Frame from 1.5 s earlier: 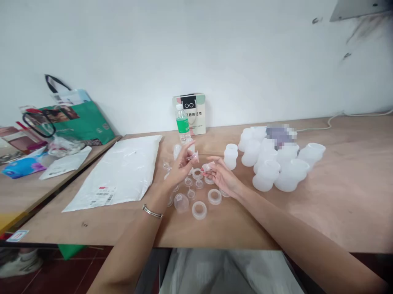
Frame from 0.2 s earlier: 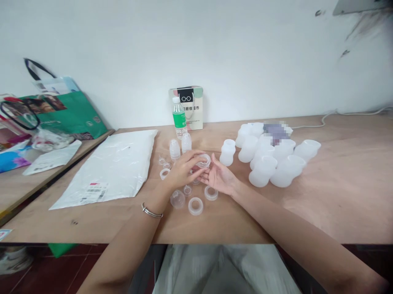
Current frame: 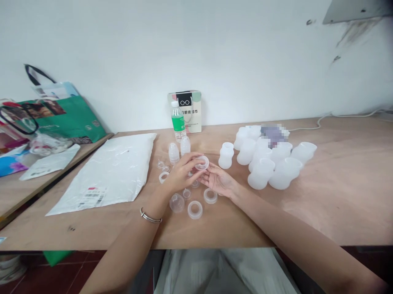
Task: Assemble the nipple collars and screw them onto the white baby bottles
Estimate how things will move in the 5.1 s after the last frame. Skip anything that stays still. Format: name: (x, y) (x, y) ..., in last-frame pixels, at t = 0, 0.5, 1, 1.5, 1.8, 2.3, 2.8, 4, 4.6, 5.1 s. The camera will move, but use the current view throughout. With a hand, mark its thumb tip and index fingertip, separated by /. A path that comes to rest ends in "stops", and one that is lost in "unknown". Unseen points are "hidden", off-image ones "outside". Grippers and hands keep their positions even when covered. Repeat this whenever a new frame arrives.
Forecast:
translucent screw collar: (201, 163) (202, 164) (203, 164) (205, 170) (203, 167) (201, 163) (191, 156) (194, 160) stops
clear silicone nipple: (200, 165) (202, 164) (203, 164) (205, 170) (203, 167) (204, 163) (191, 154) (194, 157) stops
translucent screw collar: (205, 177) (205, 177) (205, 177) (205, 177) (205, 177) (205, 177) (205, 177) (206, 166) (202, 164) (199, 165)
clear silicone nipple: (196, 183) (196, 183) (196, 183) (196, 183) (196, 183) (196, 183) (196, 183) (195, 180) (188, 156) (198, 166)
left hand: (202, 171)/(206, 164) (204, 174)/(201, 160) (206, 172)/(205, 153) (208, 175)/(205, 166) (206, 172)/(205, 161) (202, 171)/(204, 155) (192, 161)/(193, 152) (191, 181)/(196, 180) (189, 161)/(186, 156) (201, 175)/(203, 164)
right hand: (204, 166)/(203, 162) (206, 165)/(208, 164) (206, 166)/(209, 165) (204, 172)/(205, 169) (205, 169)/(207, 167) (209, 159)/(210, 163) (211, 156)/(211, 154) (205, 169)/(208, 164) (208, 161)/(204, 160) (205, 162)/(202, 161)

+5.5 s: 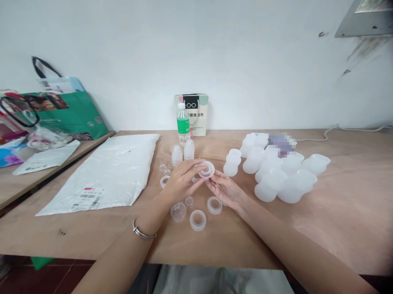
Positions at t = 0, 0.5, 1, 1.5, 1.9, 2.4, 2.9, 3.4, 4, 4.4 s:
translucent screw collar: (206, 170) (205, 176) (204, 176) (198, 174) (187, 168) (200, 182) (207, 190) stops
clear silicone nipple: (204, 171) (205, 176) (205, 176) (203, 173) (188, 166) (200, 179) (206, 187) stops
translucent screw collar: (207, 172) (207, 172) (207, 172) (207, 172) (207, 172) (207, 172) (207, 172) (207, 172) (211, 161) (204, 171)
clear silicone nipple: (186, 187) (186, 187) (186, 187) (186, 187) (186, 187) (186, 187) (186, 187) (186, 187) (185, 171) (196, 165)
left hand: (204, 178)/(208, 169) (209, 183)/(210, 167) (208, 183)/(206, 171) (202, 181)/(201, 168) (192, 175)/(193, 162) (199, 188)/(203, 180) (208, 194)/(208, 185) (192, 180)/(192, 180) (187, 173)/(195, 160) (194, 166)/(195, 164)
right hand: (209, 175)/(207, 169) (208, 178)/(209, 176) (208, 179)/(207, 178) (209, 175)/(210, 177) (219, 165)/(218, 164) (220, 164)/(218, 164) (222, 164)/(219, 163) (213, 180)/(202, 173) (213, 165)/(216, 161) (211, 169)/(206, 166)

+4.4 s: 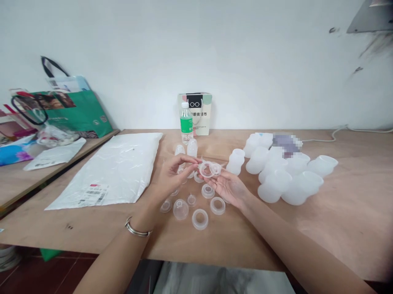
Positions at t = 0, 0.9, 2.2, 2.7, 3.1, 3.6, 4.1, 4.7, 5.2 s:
clear silicone nipple: (199, 164) (202, 166) (210, 169) (210, 176) (208, 175) (206, 176) (211, 171) (213, 170) hidden
left hand: (197, 165)/(198, 163) (207, 171)/(206, 163) (211, 178)/(214, 164) (217, 187)/(217, 168) (215, 181)/(210, 168) (215, 185)/(210, 171) (207, 180)/(209, 166) (188, 158)/(193, 158) (185, 180)/(186, 174)
right hand: (214, 168)/(209, 165) (211, 166)/(209, 162) (214, 173)/(210, 166) (210, 177)/(210, 176) (210, 176)/(210, 176) (210, 177)/(210, 179) (216, 168)/(216, 168) (216, 171)/(211, 171) (209, 176)/(199, 176)

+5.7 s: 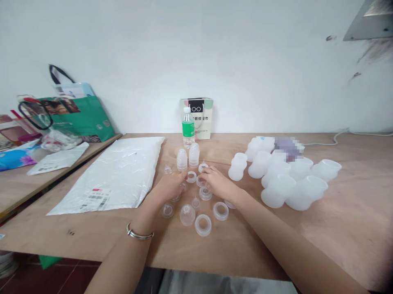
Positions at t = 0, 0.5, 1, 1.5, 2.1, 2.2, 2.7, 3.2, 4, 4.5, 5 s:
translucent screw collar: (201, 180) (209, 172) (209, 172) (211, 173) (210, 180) (211, 182) (208, 179) (206, 175) (198, 184) stops
clear silicone nipple: (184, 185) (192, 164) (207, 172) (211, 173) (210, 180) (211, 181) (209, 179) (211, 174) (198, 180) stops
left hand: (183, 187)/(187, 180) (192, 165)/(196, 162) (204, 175)/(208, 172) (212, 185)/(212, 174) (214, 187)/(214, 173) (214, 188)/(215, 173) (214, 185)/(212, 172) (208, 182)/(209, 168) (200, 188)/(198, 180) (176, 164)/(175, 173) (178, 178)/(177, 181)
right hand: (204, 181)/(200, 183) (207, 172)/(207, 174) (215, 171)/(211, 171) (218, 171)/(212, 170) (211, 180)/(212, 180) (209, 182)/(211, 180) (211, 180)/(212, 180) (216, 171)/(214, 173) (225, 166)/(222, 164) (219, 173)/(216, 176) (206, 193)/(199, 193)

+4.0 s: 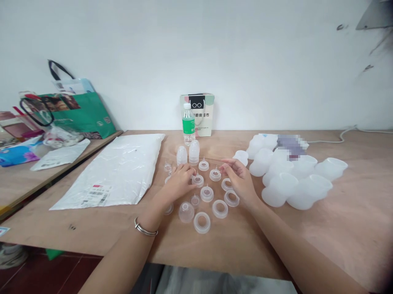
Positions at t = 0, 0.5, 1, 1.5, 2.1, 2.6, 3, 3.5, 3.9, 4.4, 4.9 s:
translucent screw collar: (168, 180) (168, 180) (172, 183) (172, 176) (208, 172) stops
clear silicone nipple: (195, 200) (195, 200) (195, 200) (194, 197) (218, 170) (213, 173) (211, 173) (208, 174) stops
left hand: (200, 185)/(198, 178) (176, 161)/(175, 171) (178, 175)/(177, 178) (175, 179)/(171, 175) (206, 179)/(207, 162) (209, 181)/(209, 165) (204, 178)/(206, 169) (199, 173)/(203, 174) (197, 173)/(200, 175) stops
right hand: (225, 164)/(223, 161) (219, 171)/(216, 174) (205, 190)/(198, 191) (195, 199)/(194, 197) (213, 174)/(216, 166) (213, 178)/(217, 167) (210, 179)/(211, 166) (211, 179)/(211, 167) (210, 181)/(209, 168) (210, 179)/(211, 167) (212, 177)/(212, 166)

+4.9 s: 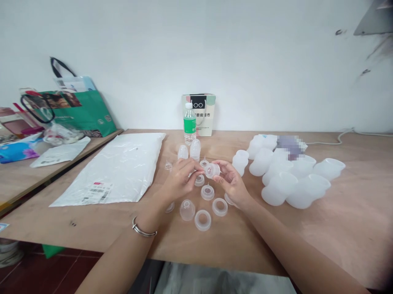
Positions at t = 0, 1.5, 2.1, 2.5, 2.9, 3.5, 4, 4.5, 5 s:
translucent screw collar: (212, 171) (195, 192) (195, 192) (195, 192) (195, 192) (195, 192) (195, 192) (195, 192) hidden
clear silicone nipple: (209, 171) (195, 189) (195, 189) (195, 189) (195, 189) (195, 189) hidden hidden hidden
translucent screw collar: (203, 220) (203, 220) (197, 209) (216, 169) (216, 169) (214, 171) (216, 170) (215, 171) (215, 173)
clear silicone nipple: (175, 191) (175, 191) (175, 191) (176, 185) (203, 155) (210, 169) (214, 170) stops
left hand: (201, 171)/(202, 174) (191, 167)/(191, 172) (175, 194)/(176, 188) (176, 190)/(178, 188) (207, 155)/(216, 145) (215, 176)/(212, 172) (214, 182)/(222, 174) (216, 181)/(218, 176) (219, 183)/(217, 160)
right hand: (213, 175)/(214, 164) (209, 205)/(212, 207) (204, 222)/(204, 220) (225, 170)/(222, 165) (225, 167)/(219, 162) (221, 169)/(218, 166) (224, 166)/(217, 167) (224, 167)/(218, 166) (218, 176)/(222, 176)

